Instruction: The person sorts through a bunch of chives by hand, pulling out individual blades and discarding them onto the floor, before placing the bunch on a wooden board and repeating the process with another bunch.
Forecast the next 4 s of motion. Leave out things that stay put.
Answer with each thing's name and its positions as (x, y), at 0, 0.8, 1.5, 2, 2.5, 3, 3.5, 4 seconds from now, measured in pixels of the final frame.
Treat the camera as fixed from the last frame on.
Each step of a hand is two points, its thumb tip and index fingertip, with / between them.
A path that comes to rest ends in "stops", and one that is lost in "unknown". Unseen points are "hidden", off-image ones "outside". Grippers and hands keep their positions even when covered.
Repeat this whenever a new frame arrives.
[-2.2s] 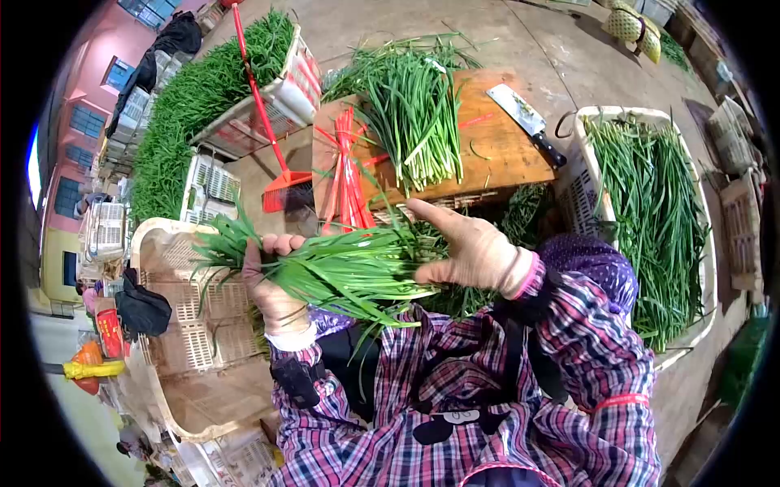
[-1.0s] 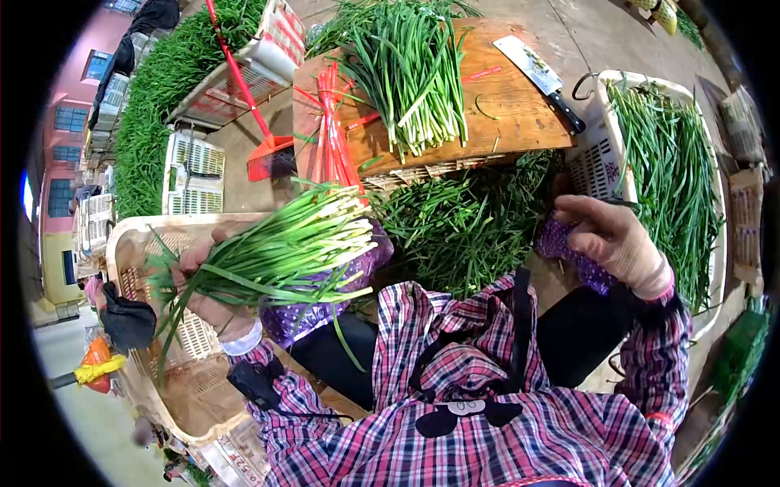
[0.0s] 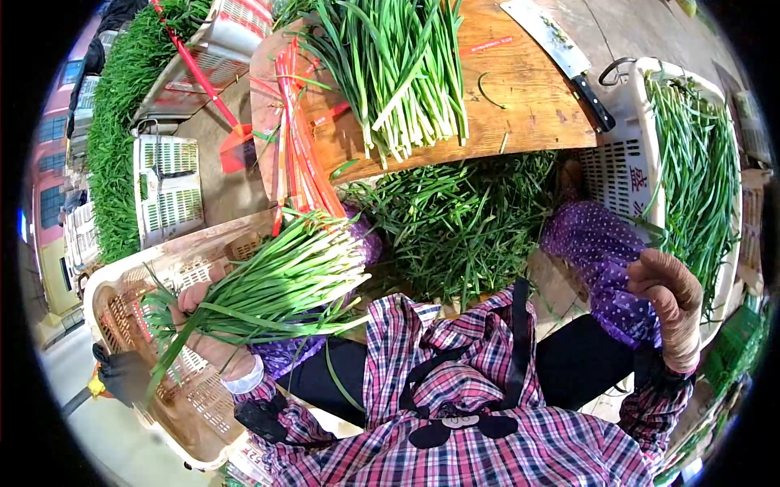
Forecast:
bunch of green chives: (268, 287) (247, 344) (228, 432) (210, 421) (232, 463) outside (241, 299) (220, 289)
single chive blade: hidden hidden (349, 341) (447, 297) hidden hidden hidden hidden
left hand: (172, 304)/(184, 310) (152, 348)/(164, 358) (95, 422)/(127, 426) (97, 423)/(122, 418) (114, 464)/(148, 459) unknown
right hand: (658, 297)/(646, 251) (437, 336)/(454, 237) (426, 353)/(413, 336) (515, 274)/(509, 231) (396, 338)/(393, 314) outside/(244, 454) (403, 386)/(399, 375) (487, 335)/(488, 281)

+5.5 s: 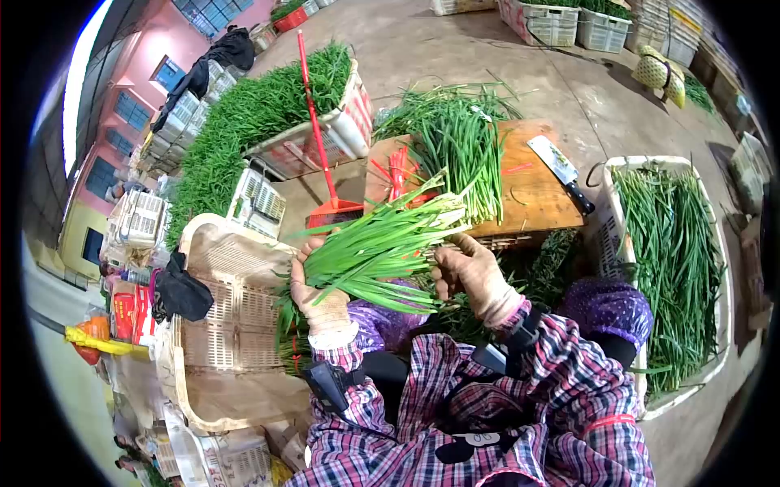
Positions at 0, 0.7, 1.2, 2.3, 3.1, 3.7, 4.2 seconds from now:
bunch of green chives: (368, 247) (395, 253) (361, 252) (359, 273) (360, 270) (355, 277) (357, 262)
left hand: (293, 257)/(304, 247) (316, 249)/(322, 239) (284, 259)/(290, 246) (290, 262)/(300, 254) (293, 260)/(311, 250) (285, 270)/(296, 259) (282, 270)/(288, 262)
right hand: (436, 250)/(435, 242) (446, 253)/(445, 268) (537, 235)/(524, 228) (651, 220)/(640, 219) (647, 217)/(636, 215) (652, 222)/(640, 218) (510, 285)/(494, 270)

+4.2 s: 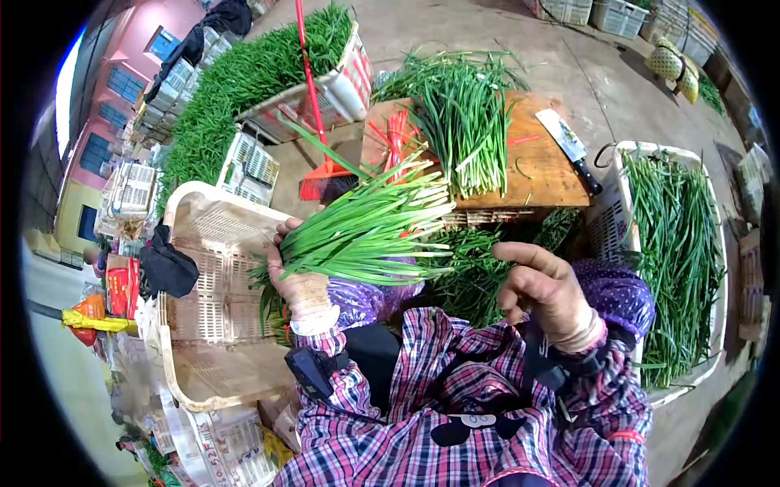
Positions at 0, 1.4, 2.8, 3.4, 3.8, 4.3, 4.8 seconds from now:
bunch of green chives: (351, 231) (371, 228) (361, 228) (350, 226) (371, 232) (364, 227) (338, 225)
left hand: (271, 241)/(277, 232) (281, 192)/(298, 192) (271, 196)/(292, 196) (260, 202)/(274, 205) (272, 191)/(284, 199) (280, 178)/(294, 188) (248, 192)/(260, 202)
right hand: (519, 269)/(501, 249) (464, 277)/(459, 288) (469, 269)/(456, 277) (497, 283)/(481, 260) (450, 239)/(439, 248) (481, 269)/(463, 277) (488, 283)/(475, 253)

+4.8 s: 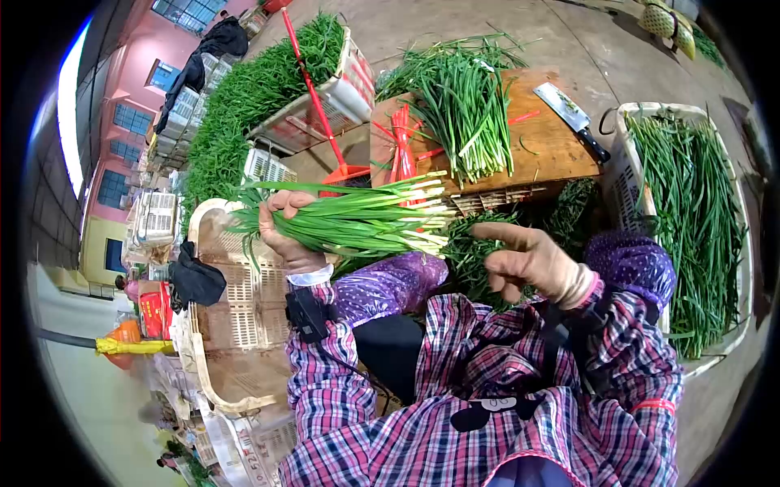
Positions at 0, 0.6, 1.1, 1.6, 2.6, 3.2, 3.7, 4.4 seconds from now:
bunch of green chives: (347, 222) (344, 224) (346, 237) (353, 257) (377, 278) (330, 270) (283, 272) (316, 266)
single chive blade: hidden hidden hidden hidden (466, 258) (499, 259) (504, 219) hidden
left hand: (260, 201)/(272, 209) (260, 203)/(270, 218) (257, 211)/(271, 230) (248, 220)/(261, 240) (272, 259)/(285, 275) (210, 256)/(221, 262) (195, 260)/(197, 282) (209, 251)/(232, 258)
right hand: (489, 259)/(478, 232) (510, 281)/(507, 256) (475, 299)/(478, 307) (509, 264)/(505, 209) (520, 258)/(524, 250) (571, 258)/(571, 255) (564, 249)/(574, 241) (431, 278)/(417, 267)

